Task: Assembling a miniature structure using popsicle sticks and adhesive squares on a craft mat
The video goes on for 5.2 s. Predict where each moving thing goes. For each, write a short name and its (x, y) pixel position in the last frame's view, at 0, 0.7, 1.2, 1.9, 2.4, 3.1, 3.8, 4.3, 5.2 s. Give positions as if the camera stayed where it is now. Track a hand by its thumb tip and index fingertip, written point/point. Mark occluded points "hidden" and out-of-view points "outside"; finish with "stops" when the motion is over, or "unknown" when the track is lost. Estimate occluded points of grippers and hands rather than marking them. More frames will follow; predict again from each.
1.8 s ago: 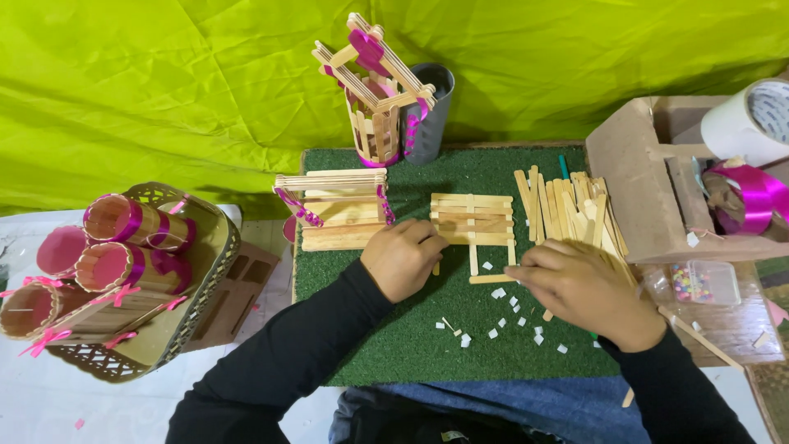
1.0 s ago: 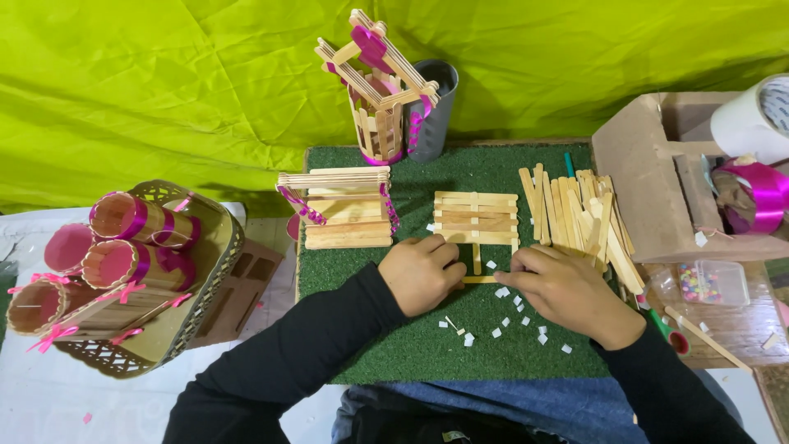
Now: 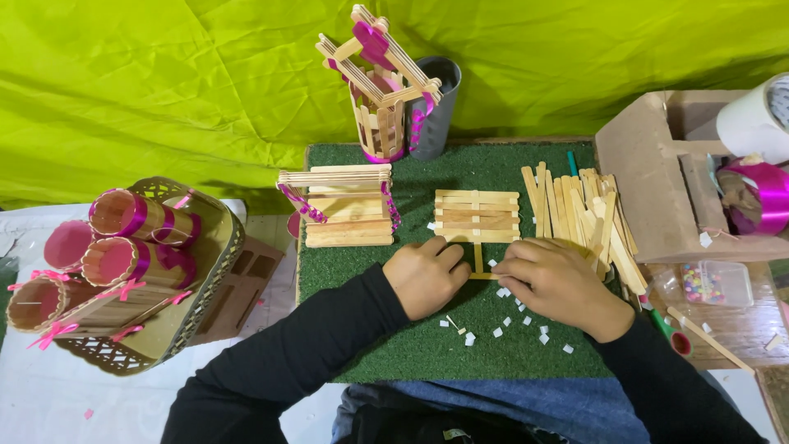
wooden popsicle stick: (489, 276) (490, 275) (490, 274) (485, 272) (480, 270) (479, 268) (481, 266) stops
left hand: (462, 267)/(457, 268) (458, 267)/(455, 269) (457, 270)/(455, 265) (454, 269)/(457, 256) (451, 260)/(451, 257) (442, 260)/(448, 241) (437, 264)/(442, 234) (439, 270)/(439, 236) (445, 265)/(438, 236)
right hand: (502, 279)/(501, 274) (526, 282)/(524, 276) (535, 275)/(535, 269) (531, 277)/(530, 272) (527, 274)/(523, 273) (526, 278)/(512, 259) (528, 277)/(516, 260) (523, 273)/(515, 262) (520, 267)/(521, 255)

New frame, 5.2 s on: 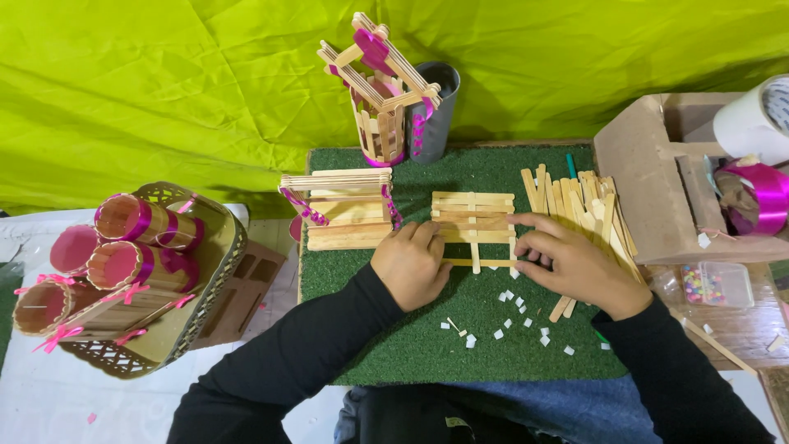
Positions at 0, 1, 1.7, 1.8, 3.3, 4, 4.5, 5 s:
wooden popsicle stick: (477, 263) (480, 251) (478, 248) (477, 250) (477, 249) (478, 247) stops
left hand: (446, 265)/(438, 236) (446, 251)/(440, 234) (444, 247)/(439, 237) (442, 249)/(438, 237) (435, 255)/(440, 233) (441, 247)/(439, 233) (448, 245)/(448, 229) (476, 268)/(472, 269)
right hand: (521, 268)/(522, 256) (518, 255)/(522, 251) (517, 250)/(518, 248) (520, 249)/(516, 246) (525, 251)/(515, 238) (517, 249)/(514, 232) (571, 226)/(568, 214) (564, 246)/(577, 229)

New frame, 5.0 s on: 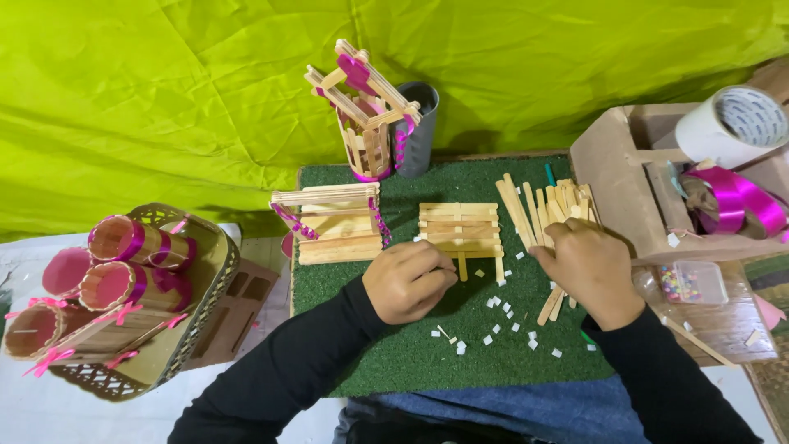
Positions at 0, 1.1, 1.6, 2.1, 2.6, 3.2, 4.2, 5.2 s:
wooden popsicle stick: hidden hidden hidden (537, 210) (557, 207) (530, 209) (465, 268) (466, 284)
left hand: (455, 277)/(452, 278) (457, 281)/(449, 281) (456, 281)/(449, 281) (455, 277)/(448, 279) (454, 277)/(444, 280) (446, 266)/(444, 263) (429, 269)/(428, 264) (433, 291)/(438, 260)
right hand: (542, 252)/(553, 235) (547, 229)/(563, 231) (572, 233)/(579, 225) (566, 231)/(572, 237) (571, 225)/(585, 238) (553, 233)/(557, 233) (501, 273)/(494, 270) (503, 291)/(496, 290)

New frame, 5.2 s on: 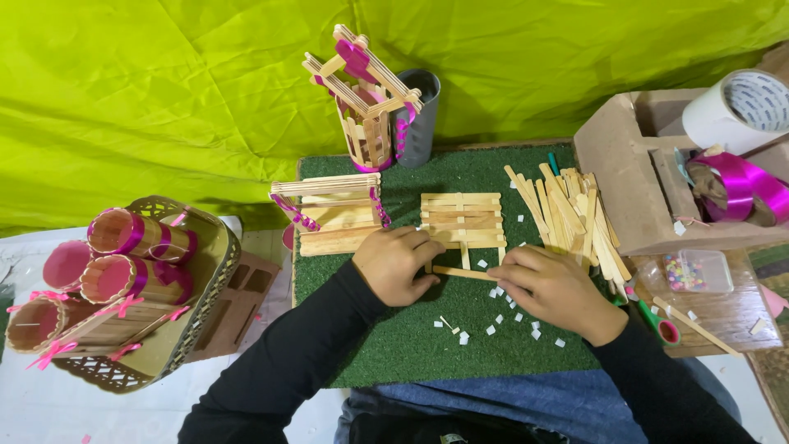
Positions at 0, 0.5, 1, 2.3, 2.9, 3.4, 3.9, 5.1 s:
wooden popsicle stick: (466, 274) (465, 281) (467, 258) (464, 272) (463, 270) (464, 270) (468, 269) (476, 273)
left hand: (433, 280)/(438, 250) (434, 285)/(437, 252) (434, 284)/(434, 241) (421, 280)/(434, 240) (423, 280)/(433, 245) (433, 271)/(440, 259) (460, 275)/(463, 273) (469, 279)/(478, 276)
right hand: (503, 280)/(496, 279) (494, 290)/(491, 288) (500, 263)/(499, 262) (500, 273)/(496, 273) (493, 273)/(488, 271) (506, 272)/(495, 264) (516, 272)/(509, 263) (498, 261)/(505, 256)

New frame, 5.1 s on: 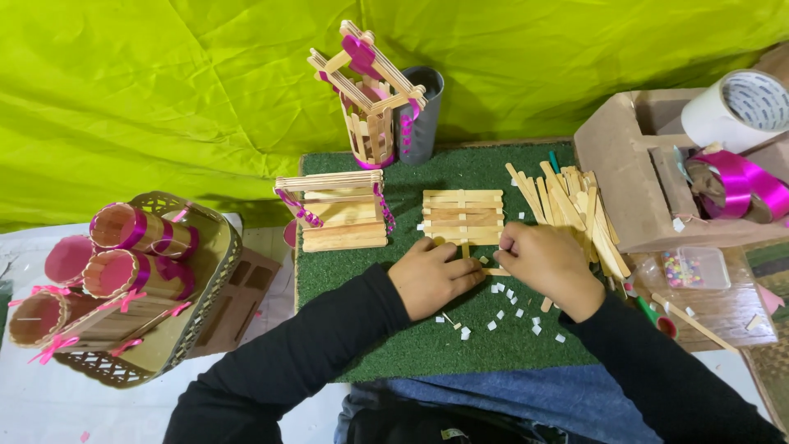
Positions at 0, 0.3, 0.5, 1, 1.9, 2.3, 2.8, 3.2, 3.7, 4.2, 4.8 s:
left hand: (473, 276)/(482, 273) (471, 276)/(480, 275) (471, 275)/(480, 274) (472, 274)/(478, 272) (465, 265)/(471, 256) (466, 265)/(471, 256) (460, 264)/(469, 257) (459, 266)/(469, 254) (462, 264)/(470, 255) (453, 274)/(462, 229) (454, 270)/(453, 219)
right hand: (502, 258)/(508, 253) (497, 255)/(512, 241) (494, 254)/(512, 234) (495, 250)/(512, 231) (510, 277)/(504, 266) (518, 279)/(510, 271) (510, 269)/(520, 260) (505, 267)/(519, 266) (504, 268)/(512, 249) (488, 278)/(474, 220) (483, 270)/(472, 223)

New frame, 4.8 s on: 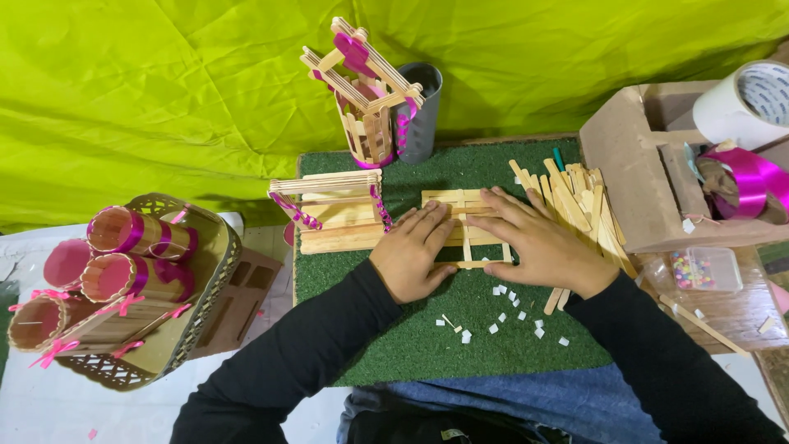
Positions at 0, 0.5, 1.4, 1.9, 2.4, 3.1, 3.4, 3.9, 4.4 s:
wooden popsicle stick: (470, 264) (468, 257) (469, 249) (468, 248) (476, 247) stops
woven popsicle stick panel: (465, 223) (464, 224) (465, 225) (465, 223) (464, 224) (483, 223) stops
left hand: (455, 270)/(453, 219) (452, 259)/(451, 217) (448, 253)/(451, 216) (451, 258)/(453, 216) (446, 250)/(442, 239) (401, 281)/(401, 267) (422, 289)/(422, 254) (436, 286)/(430, 247) (441, 289)/(438, 250)
right hand: (485, 270)/(473, 221) (483, 262)/(474, 224) (482, 253)/(471, 226) (492, 255)/(478, 223) (505, 245)/(488, 221) (585, 192)/(583, 177) (593, 239)/(586, 210) (528, 270)/(518, 223) (543, 269)/(534, 230)

